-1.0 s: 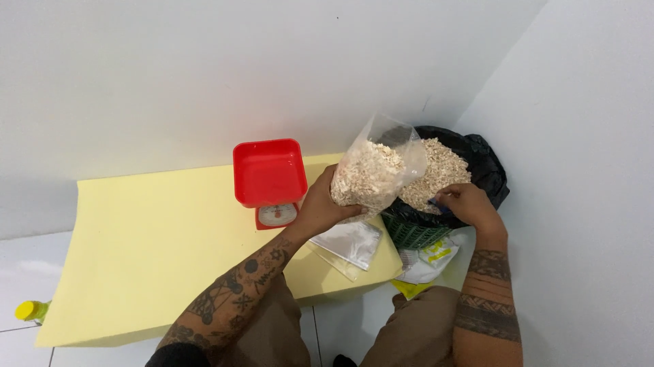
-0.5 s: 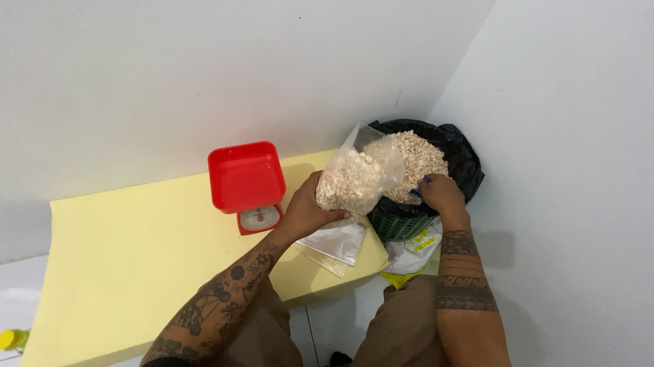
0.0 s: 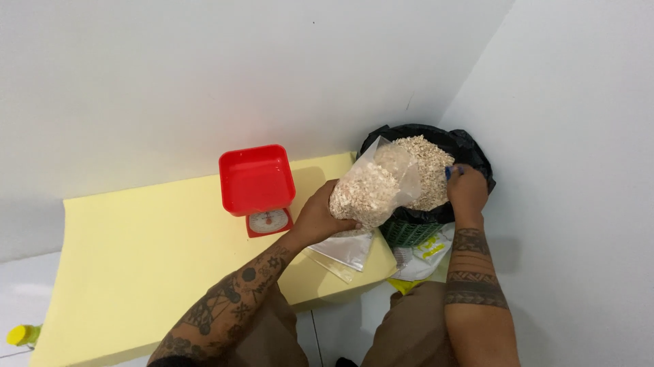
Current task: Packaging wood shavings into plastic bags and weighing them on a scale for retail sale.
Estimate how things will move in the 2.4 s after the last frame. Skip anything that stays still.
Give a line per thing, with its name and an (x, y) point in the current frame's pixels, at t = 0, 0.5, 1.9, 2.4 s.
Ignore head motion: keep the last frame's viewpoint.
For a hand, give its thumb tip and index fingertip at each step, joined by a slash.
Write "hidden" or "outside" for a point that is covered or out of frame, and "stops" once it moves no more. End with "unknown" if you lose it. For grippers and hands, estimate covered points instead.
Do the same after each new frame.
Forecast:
small blue scoop: (450, 172) (433, 176) (431, 173) (424, 187)
right hand: (456, 172)/(456, 175) (444, 175)/(442, 180) (442, 177)/(438, 186) (437, 181)/(431, 192)

